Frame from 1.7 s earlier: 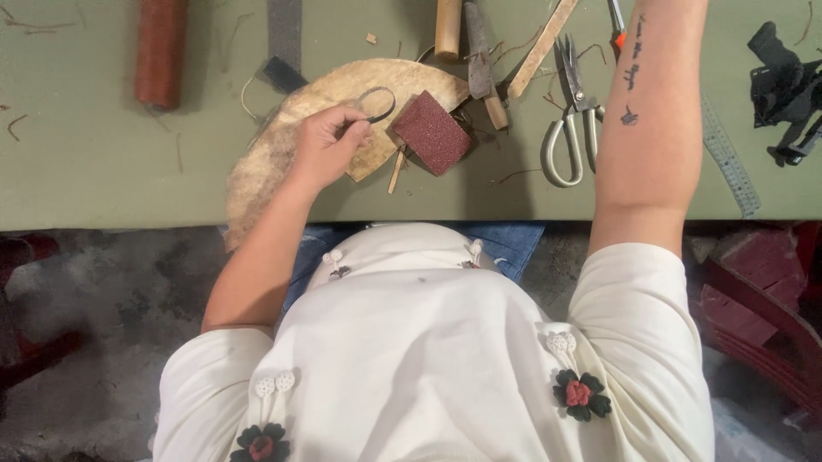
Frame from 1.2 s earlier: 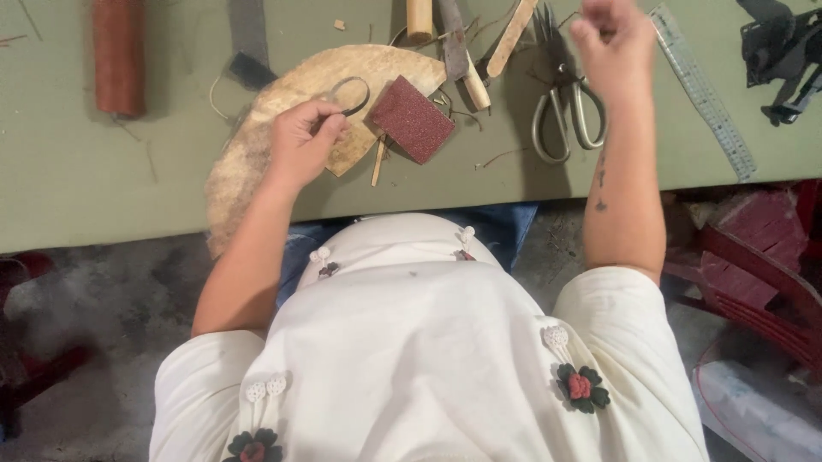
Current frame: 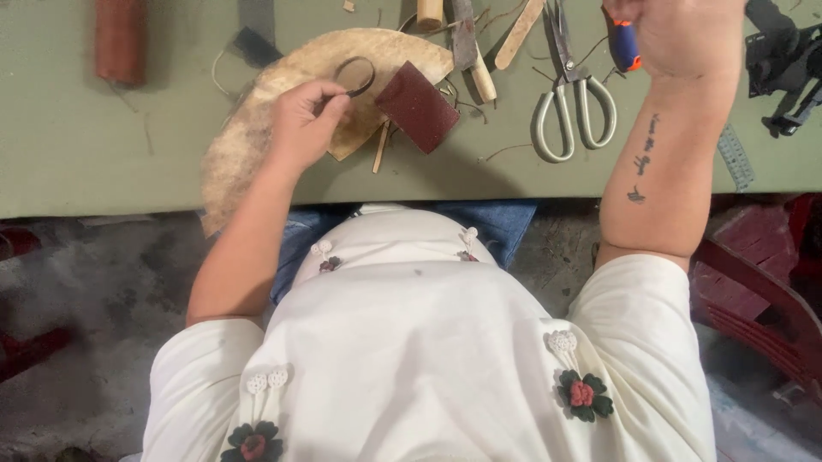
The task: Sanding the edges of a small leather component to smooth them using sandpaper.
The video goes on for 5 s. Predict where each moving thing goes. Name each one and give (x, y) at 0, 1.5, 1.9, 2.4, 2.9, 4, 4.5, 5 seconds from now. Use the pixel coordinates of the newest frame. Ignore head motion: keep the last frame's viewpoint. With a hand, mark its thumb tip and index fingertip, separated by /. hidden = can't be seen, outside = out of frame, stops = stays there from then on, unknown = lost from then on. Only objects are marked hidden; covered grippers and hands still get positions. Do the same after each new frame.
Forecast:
black leather loop: (356, 77) (250, 51) (290, 36) (351, 13) (341, 9) (308, 7) (339, 9) (347, 20)
brown thread with needle: hidden (459, 109) (306, 70) (327, 77) (349, 83) (378, 75) (412, 79) hidden
left hand: (342, 98)/(348, 98) (216, 10)/(178, 30) (286, 9)/(293, 0) (343, 36)/(347, 45) (338, 31)/(342, 43) (302, 23)/(307, 32) (331, 38)/(335, 47) (344, 58)/(350, 59)
right hand: (633, 6)/(663, 4) (470, 114)/(470, 115) (427, 95)/(425, 90) (351, 95)/(359, 93) (378, 78)/(384, 82) (470, 85)/(470, 89) (540, 71)/(539, 88) (526, 68)/(522, 63)

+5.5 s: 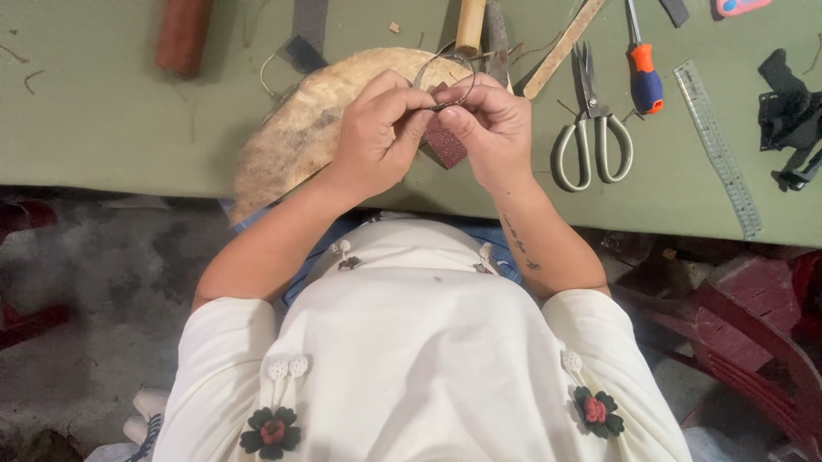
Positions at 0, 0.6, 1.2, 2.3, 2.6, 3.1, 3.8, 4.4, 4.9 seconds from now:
black leather loop: (446, 82) (456, 85) (455, 88) (445, 92) (449, 90) (451, 94) (454, 102) (456, 99) (459, 97)
left hand: (430, 111)/(435, 107) (434, 121)/(436, 100) (444, 121)/(440, 107) (430, 114)/(435, 111) (431, 114)/(436, 114) (431, 117)/(434, 120) (424, 118)/(426, 118) (429, 115)/(436, 114) (431, 122)/(439, 113)
right hand: (443, 110)/(442, 98) (458, 108)/(455, 105) (455, 111)/(455, 108) (449, 106)/(468, 89) (450, 113)/(476, 67) (448, 121)/(488, 74) (447, 121)/(479, 87) (447, 124)/(484, 89) (455, 120)/(492, 89)

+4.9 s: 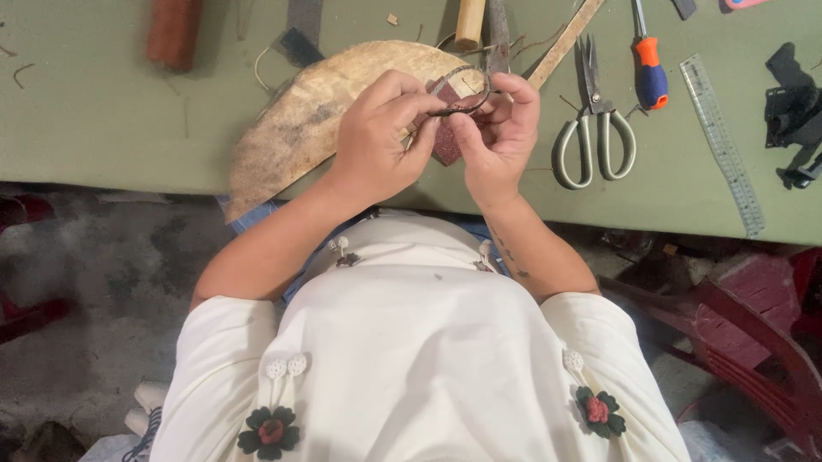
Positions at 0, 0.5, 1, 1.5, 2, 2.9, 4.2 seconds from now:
black leather loop: (461, 91) (457, 99) (459, 101) (459, 103) (458, 103) (426, 70) (392, 37)
brown thread with needle: hidden hidden hidden hidden hidden (445, 125) (451, 86)
left hand: (432, 117)/(440, 108) (442, 132)/(439, 121) (444, 128)/(447, 117) (443, 126)/(447, 121) (447, 127)/(444, 120) (415, 105)/(414, 95) (387, 76)/(388, 76)
right hand: (457, 115)/(496, 83) (465, 116)/(503, 79) (464, 119)/(485, 92) (461, 122)/(483, 92) (459, 121)/(482, 98) (480, 91)/(515, 54) (521, 86)/(558, 47)

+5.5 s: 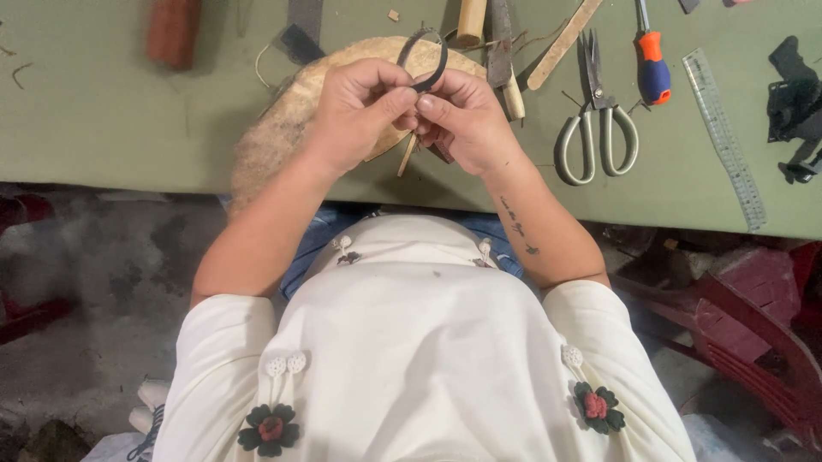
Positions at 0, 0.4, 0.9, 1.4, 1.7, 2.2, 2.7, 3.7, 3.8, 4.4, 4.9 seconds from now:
black leather loop: (423, 60) (424, 62) (392, 29) (376, 15) (377, 18) (408, 36) (419, 44) (406, 29) (414, 33) (417, 42) (409, 33)
brown thread with needle: hidden hidden (410, 101) (433, 91) hidden hidden hidden (437, 74) stops
left hand: (418, 94)/(413, 96) (419, 98)/(415, 99) (389, 64)/(383, 66) (371, 45)/(365, 48) (374, 50)/(370, 55) (404, 74)/(398, 79) (413, 80)/(405, 87) (401, 64)/(396, 67) (406, 69)/(401, 73) (414, 77)/(406, 82) (405, 71)/(401, 76)
right hand: (417, 99)/(412, 96) (425, 106)/(428, 114) (451, 142)/(446, 146) (512, 138)/(510, 146) (553, 122)/(559, 118) (428, 103)/(420, 88) (399, 114)/(404, 112) (497, 80)/(483, 73) (458, 93)/(449, 84) (423, 106)/(423, 110) (472, 83)/(467, 93)

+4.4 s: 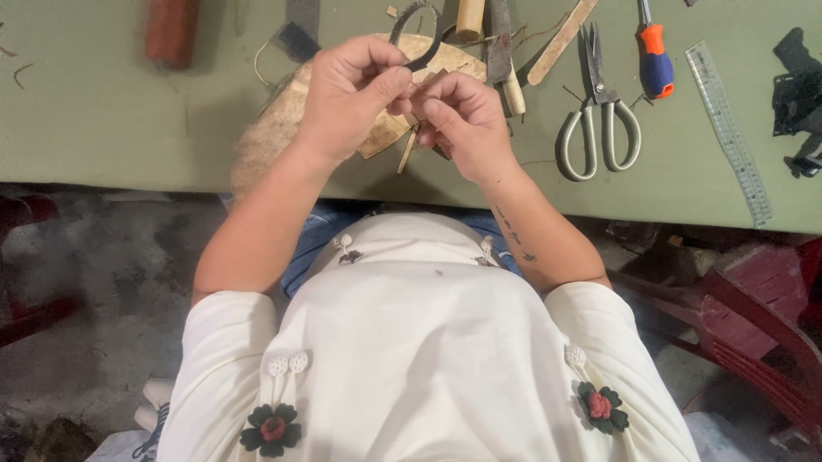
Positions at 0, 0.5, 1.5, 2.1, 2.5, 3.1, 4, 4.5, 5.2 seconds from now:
black leather loop: (416, 36) (407, 27) (446, 77) (399, 61) (375, 54) (366, 46) (359, 36) (393, 50) (394, 58)
brown thread with needle: (435, 71) (433, 73) hidden (426, 86) hidden hidden (403, 91) (421, 101) (416, 95)
left hand: (414, 72)/(405, 76) (404, 66)/(400, 71) (430, 104)/(436, 106) (399, 89)/(397, 90) (375, 80)/(370, 84) (366, 76)/(361, 74) (362, 71)/(354, 69) (388, 83)/(382, 82) (391, 90)/(387, 85)
right hand: (423, 102)/(423, 106) (472, 78)/(467, 87) (447, 108)/(451, 106) (452, 85)/(453, 93) (398, 11)/(398, 27) (387, 69)/(379, 68) (431, 103)/(431, 100) (450, 106)/(445, 80) (429, 94)/(426, 95)

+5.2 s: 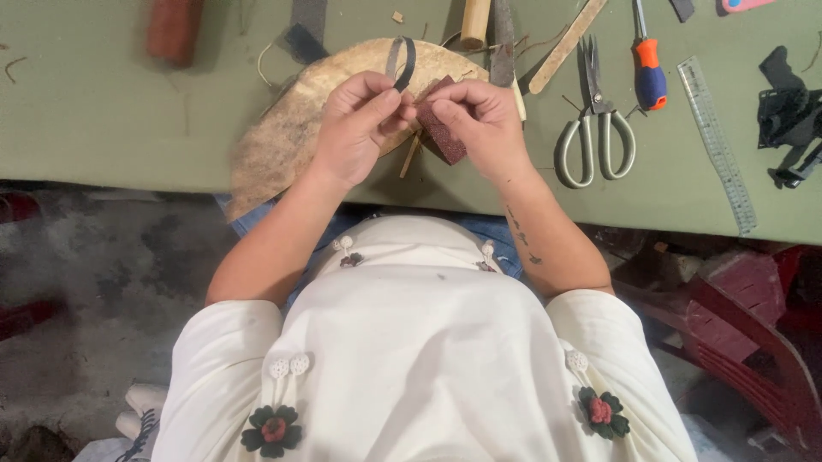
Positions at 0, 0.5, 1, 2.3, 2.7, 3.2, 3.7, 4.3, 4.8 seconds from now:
black leather loop: (401, 64) (399, 61) (417, 75) (429, 82) (426, 79) (430, 79) (423, 74) (419, 70) (432, 89)
brown thread with needle: (421, 101) (464, 83) hidden hidden hidden hidden hidden (413, 79) hidden
left hand: (396, 96)/(393, 91) (398, 95)/(397, 90) (417, 107)/(416, 103) (428, 110)/(427, 112) (429, 105)/(426, 91) (423, 106)/(432, 91) (419, 100)/(425, 92) (416, 97)/(413, 89) (425, 118)/(426, 111)
right hand: (434, 101)/(432, 102) (491, 55)/(486, 56) (426, 99)/(419, 97) (436, 109)/(427, 99) (440, 106)/(428, 100) (439, 106)/(445, 134) (433, 106)/(425, 104) (431, 117)/(430, 107) (456, 79)/(450, 87)

